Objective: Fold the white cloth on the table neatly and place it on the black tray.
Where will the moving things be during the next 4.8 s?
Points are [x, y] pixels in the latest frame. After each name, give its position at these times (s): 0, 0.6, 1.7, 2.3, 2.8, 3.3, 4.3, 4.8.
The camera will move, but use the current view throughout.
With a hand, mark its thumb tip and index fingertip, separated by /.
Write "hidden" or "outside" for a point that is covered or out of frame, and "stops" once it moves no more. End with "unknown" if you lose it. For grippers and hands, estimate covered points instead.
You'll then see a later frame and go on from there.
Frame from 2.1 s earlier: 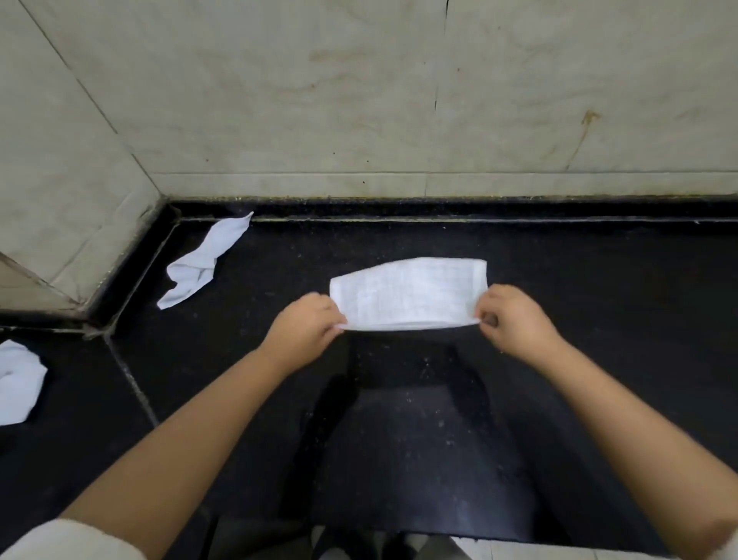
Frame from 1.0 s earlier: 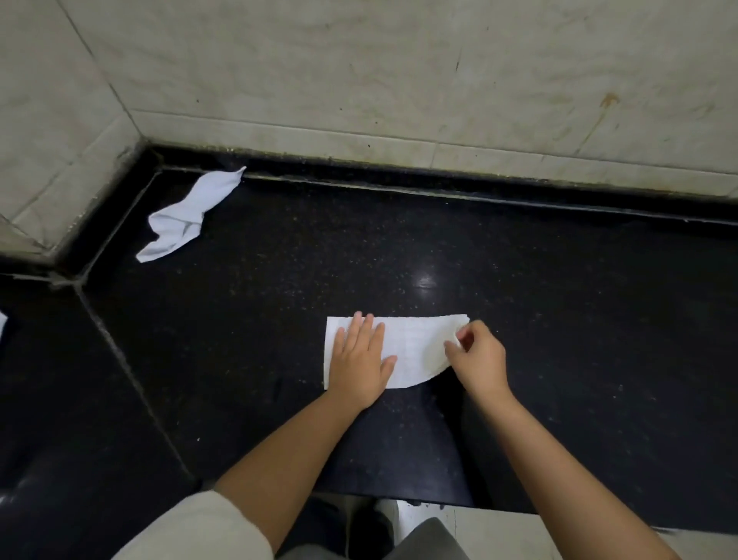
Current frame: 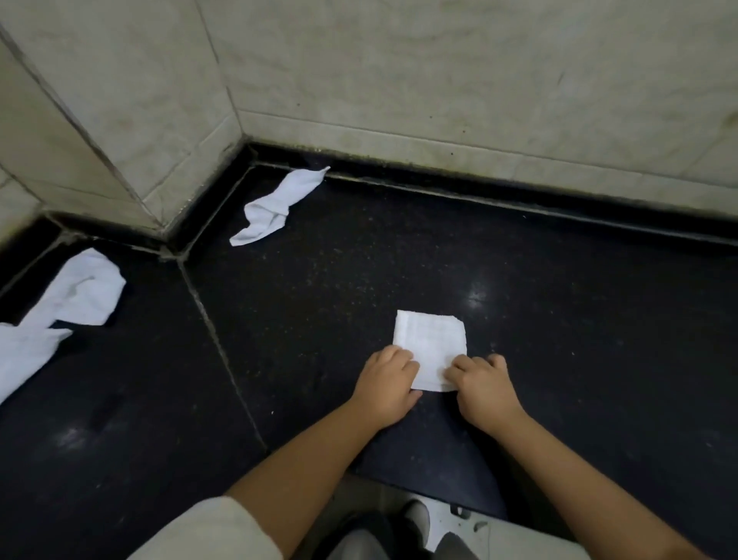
white cloth: [430, 349] [558, 422] hidden hidden outside outside hidden hidden
left hand: [416, 424]/[409, 395] [512, 397]/[516, 398] unknown
right hand: [476, 436]/[460, 415] [591, 442]/[593, 435] unknown

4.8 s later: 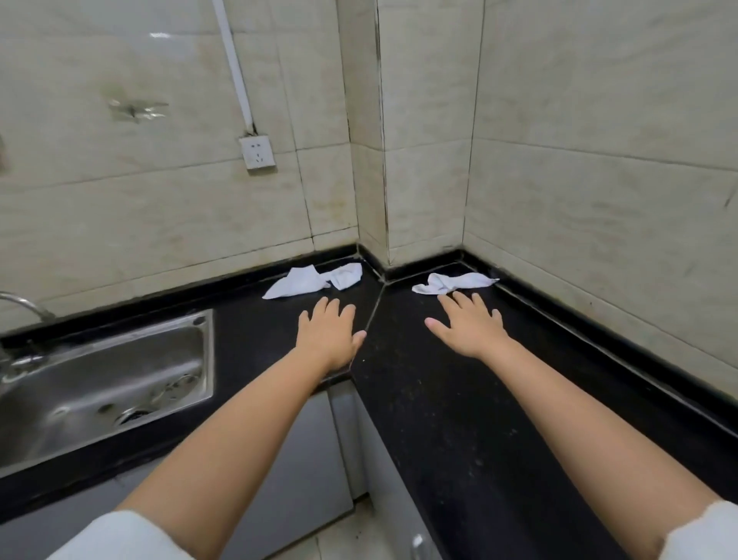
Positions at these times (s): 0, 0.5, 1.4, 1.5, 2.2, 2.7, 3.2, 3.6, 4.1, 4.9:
white cloth: [453, 282] [453, 282] [454, 288] [455, 287] [444, 385] [449, 403] [446, 408] [485, 346] [465, 396] [435, 355]
left hand: [362, 327]/[350, 300] [385, 285]/[385, 273] [421, 292]/[423, 295] [422, 287]/[421, 292] [396, 367]/[400, 376] [432, 351]/[432, 356] [431, 358]/[433, 360] [427, 331]/[424, 333] [451, 378]/[464, 368] [421, 346]/[429, 333]
right hand: [426, 317]/[439, 294] [428, 287]/[444, 285] [457, 293]/[456, 296] [471, 293]/[470, 296] [466, 430]/[461, 439] [507, 408]/[501, 412] [508, 417]/[504, 420] [520, 381]/[517, 381] [497, 429]/[514, 444] [448, 349]/[443, 351]

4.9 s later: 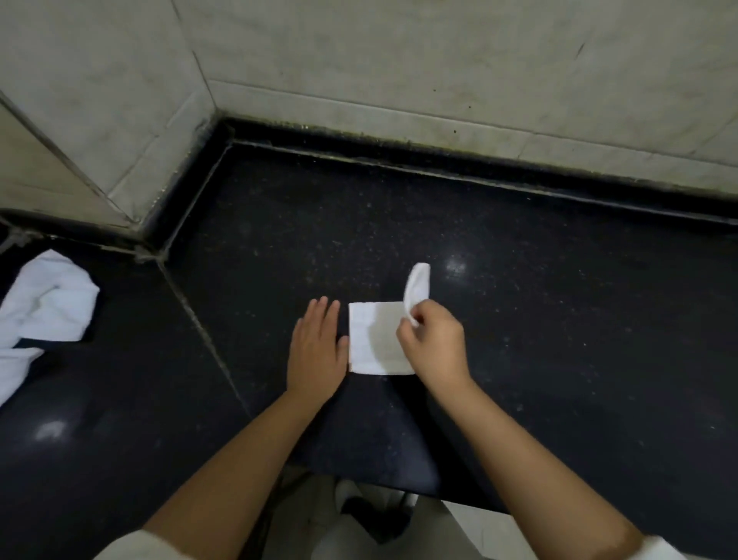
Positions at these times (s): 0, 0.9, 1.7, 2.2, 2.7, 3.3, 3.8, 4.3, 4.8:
white cloth: [386, 335] [386, 333] outside outside hidden outside outside hidden hidden
left hand: [343, 331]/[330, 299] [379, 378]/[365, 359] outside outside unknown
right hand: [408, 320]/[411, 332] [419, 371]/[414, 370] outside unknown

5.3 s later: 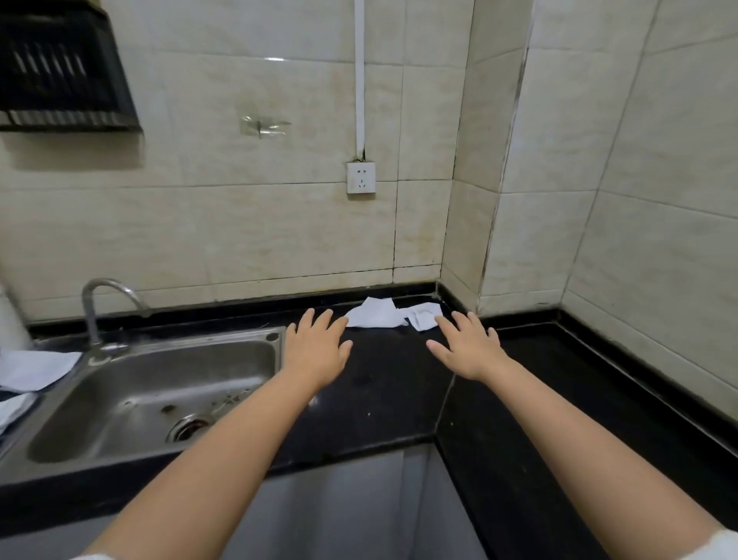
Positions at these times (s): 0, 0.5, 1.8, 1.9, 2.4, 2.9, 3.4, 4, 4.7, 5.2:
white cloth: [375, 314] [375, 314] [481, 305] [532, 311] [562, 496] [580, 515] [576, 522] [625, 544] [623, 540] [589, 494]
left hand: [348, 336]/[344, 311] [351, 314]/[351, 306] [458, 274]/[461, 284] [494, 287]/[500, 291] [502, 465]/[497, 474] [556, 447]/[555, 453] [555, 451]/[557, 457] [530, 506]/[533, 502] [623, 540]/[632, 509] [515, 436]/[521, 418]
right hand: [428, 338]/[434, 314] [394, 314]/[403, 306] [538, 286]/[536, 288] [593, 301]/[594, 302] outside outside outside outside outside [549, 483]/[549, 487]

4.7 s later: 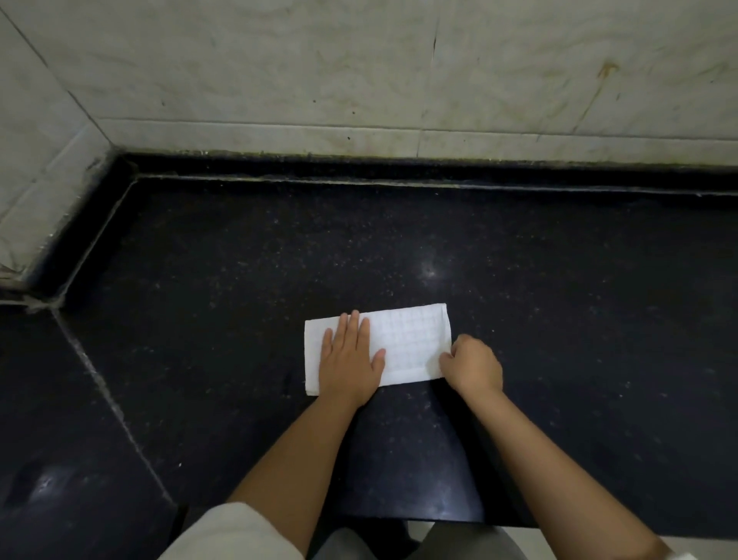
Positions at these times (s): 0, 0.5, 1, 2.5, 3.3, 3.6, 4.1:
white cloth: [381, 348] [340, 347] [338, 351] hidden hidden outside outside
left hand: [379, 344]/[361, 310] [246, 377]/[230, 348] [311, 383]/[315, 380] unknown
right hand: [452, 351]/[454, 357] [311, 379]/[314, 378] [398, 439]/[372, 405] unknown

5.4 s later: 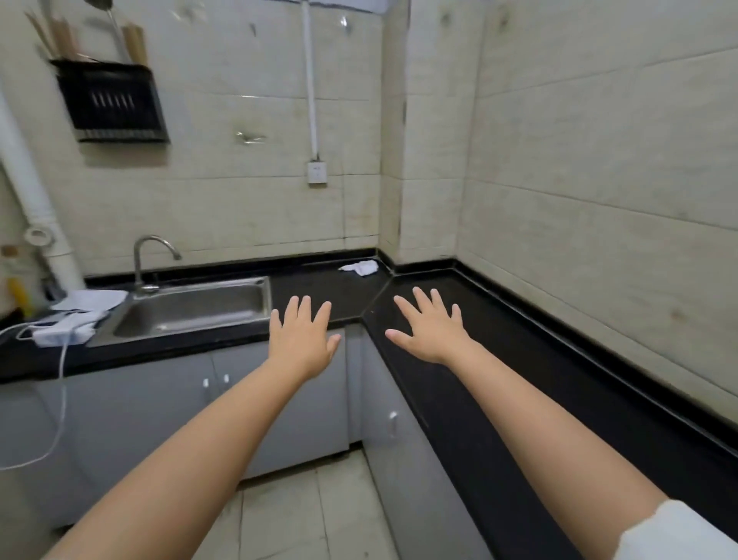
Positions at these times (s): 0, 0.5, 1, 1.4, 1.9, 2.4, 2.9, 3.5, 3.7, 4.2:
white cloth: [362, 268] [362, 268] [362, 268] [362, 268] [364, 261] [398, 287] [419, 318] [424, 316] [448, 297] [455, 327]
left hand: [337, 328]/[326, 296] [310, 265]/[303, 249] [320, 248]/[319, 238] [333, 260]/[333, 254] [340, 277]/[339, 273] [380, 294]/[388, 290] [392, 314]/[397, 317] [401, 294]/[400, 298] [432, 269]/[432, 274] [421, 320]/[423, 325]
right hand: [387, 328]/[397, 294] [353, 258]/[360, 243] [352, 251]/[361, 244] [360, 264]/[368, 265] [370, 270]/[370, 267] [411, 285]/[406, 283] [426, 333]/[438, 334] [432, 311]/[430, 314] [475, 287]/[477, 291] [454, 351]/[458, 356]

